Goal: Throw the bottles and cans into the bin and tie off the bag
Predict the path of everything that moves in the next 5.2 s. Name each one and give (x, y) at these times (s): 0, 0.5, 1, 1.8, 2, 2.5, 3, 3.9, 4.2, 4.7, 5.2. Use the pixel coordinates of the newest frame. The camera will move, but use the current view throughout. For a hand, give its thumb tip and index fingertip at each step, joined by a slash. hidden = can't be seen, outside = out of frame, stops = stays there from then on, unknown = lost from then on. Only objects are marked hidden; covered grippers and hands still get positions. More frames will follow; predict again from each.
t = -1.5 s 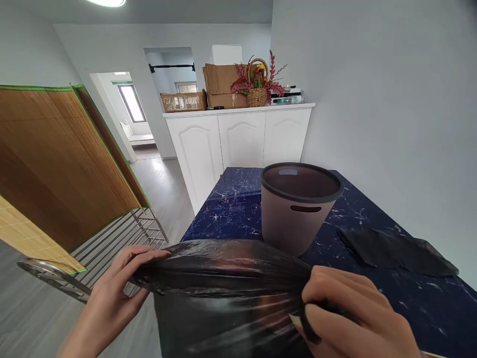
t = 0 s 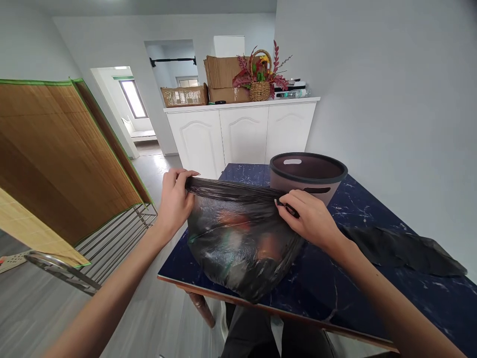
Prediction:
black trash bag of bottles and cans: (242, 239) (243, 253) (236, 260) (245, 265) (244, 266) (246, 272) (245, 276) (235, 270) (240, 275) (237, 272) (229, 282)
left hand: (187, 190)/(200, 175) (185, 200)/(186, 204) (204, 214)/(207, 212) (189, 201)/(183, 211) (200, 208)/(195, 223) (233, 245)/(242, 238) (239, 241)/(246, 231) (212, 211)/(224, 217) (219, 218)/(224, 231) (230, 228)/(235, 233) (237, 237)/(242, 245)
right hand: (281, 205)/(280, 210) (282, 224)/(290, 235) (264, 250)/(267, 257) (305, 221)/(301, 230) (288, 234)/(279, 226) (289, 232)/(282, 247) (247, 245)/(238, 247) (245, 214)/(238, 224) (244, 227)/(246, 242) (249, 203)/(250, 214) (216, 239)/(211, 217)

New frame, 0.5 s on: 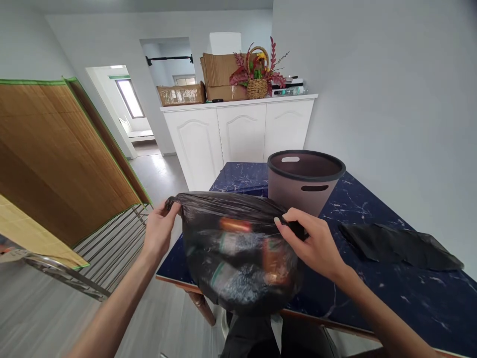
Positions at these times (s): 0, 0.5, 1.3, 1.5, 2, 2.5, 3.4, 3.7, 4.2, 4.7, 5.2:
black trash bag of bottles and cans: (240, 253) (234, 260) (242, 265) (241, 265) (244, 272) (243, 276) (232, 269) (237, 275) (235, 272) (226, 282) (229, 283)
left hand: (182, 200)/(183, 204) (201, 213)/(204, 211) (186, 201)/(180, 211) (197, 208)/(192, 223) (231, 244)/(240, 237) (237, 240)/(243, 230) (208, 211)/(220, 217) (216, 217)/(222, 231) (227, 228)/(233, 233) (233, 236)/(239, 244) (227, 252)/(230, 226)
right hand: (279, 223)/(287, 233) (262, 249)/(265, 255) (302, 219)/(298, 229) (285, 233)/(276, 225) (286, 231)/(279, 245) (245, 245)/(236, 246) (241, 213)/(234, 224) (242, 226)/(244, 241) (246, 202)/(247, 213) (213, 239)/(208, 216) (235, 206)/(218, 236)

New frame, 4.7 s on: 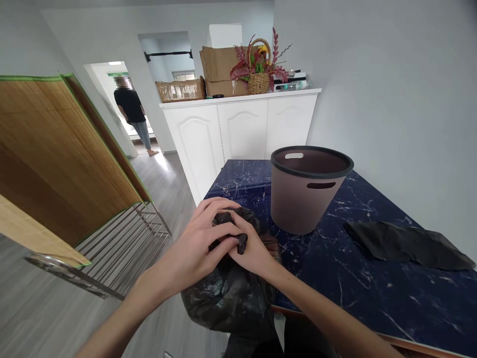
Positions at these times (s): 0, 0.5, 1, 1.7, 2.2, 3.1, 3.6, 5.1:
black trash bag of bottles and cans: (230, 283) (232, 284) (229, 280) (237, 285) (237, 293) (241, 288) (237, 290) (245, 289)
left hand: (236, 236)/(243, 244) (229, 251)/(232, 224) (202, 216)/(205, 232) (224, 222)/(218, 228) (228, 236)/(236, 237) (232, 235)/(220, 226) (225, 223)/(221, 227) (219, 235)/(217, 238)
right hand: (215, 238)/(209, 215) (237, 205)/(220, 235) (245, 208)/(237, 219) (230, 236)/(228, 249) (223, 267)/(223, 218) (234, 233)/(246, 259) (255, 233)/(237, 217) (282, 271)/(266, 271)

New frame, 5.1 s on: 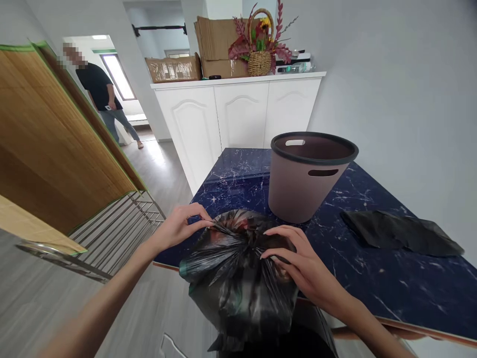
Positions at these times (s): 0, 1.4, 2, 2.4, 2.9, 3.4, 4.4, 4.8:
black trash bag of bottles and cans: (240, 276) (240, 284) (281, 295) (337, 222) (373, 175) (363, 185) (357, 183) (357, 183)
empty black trash bag: (400, 233) (400, 233) (400, 233) (400, 233) (400, 233) (400, 233) (374, 232) (352, 239)
left hand: (214, 224)/(212, 227) (223, 223)/(215, 231) (211, 210)/(219, 217) (232, 214)/(232, 224) (232, 217)/(232, 226) (235, 216)/(233, 226) (236, 215)/(233, 224) (235, 212)/(231, 220)
right hand: (278, 259)/(262, 259) (254, 257)/(249, 238) (326, 279)/(331, 292) unknown

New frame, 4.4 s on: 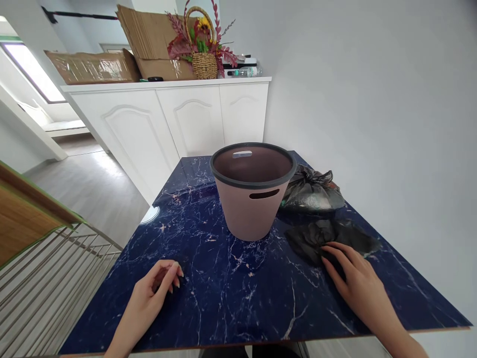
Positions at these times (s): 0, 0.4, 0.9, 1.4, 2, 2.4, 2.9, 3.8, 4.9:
empty black trash bag: (328, 240) (311, 253) (304, 259) (300, 263) (275, 291) (266, 298) (229, 297) (227, 261) (224, 337)
left hand: (179, 267)/(181, 273) (179, 261)/(179, 268) (179, 252)/(177, 260) (178, 255)/(177, 263) (239, 293)/(241, 270) (237, 339)/(223, 295) (85, 331)/(109, 266) (233, 350)/outside unknown
right hand: (324, 261)/(322, 249) (308, 271)/(302, 264) (304, 271)/(299, 269) (304, 273)/(296, 275) (300, 259)/(276, 245) (295, 265)/(271, 252) (299, 291)/(304, 236) (246, 247)/(242, 244) (272, 316)/(251, 259)

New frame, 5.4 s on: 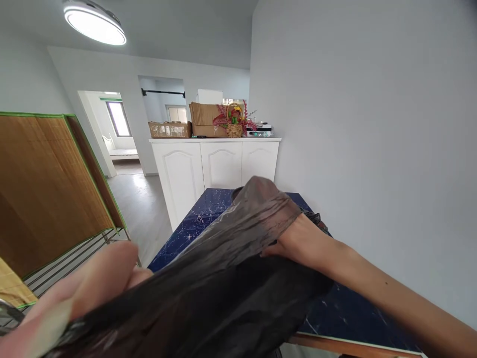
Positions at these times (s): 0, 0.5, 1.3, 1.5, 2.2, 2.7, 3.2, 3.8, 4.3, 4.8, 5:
empty black trash bag: (220, 283) (245, 187) (260, 218) (254, 211) (259, 203) (257, 207) (255, 208) (249, 207) (256, 220) (337, 255) (367, 252)
mauve plastic waste bin: (257, 209) (257, 209) (257, 209) (257, 209) (257, 209) (257, 209) (253, 231) (249, 228) (253, 240) (330, 278) (349, 277)
right hand: (261, 250)/(241, 210) (276, 181)/(273, 160) (255, 197)/(247, 195) unknown

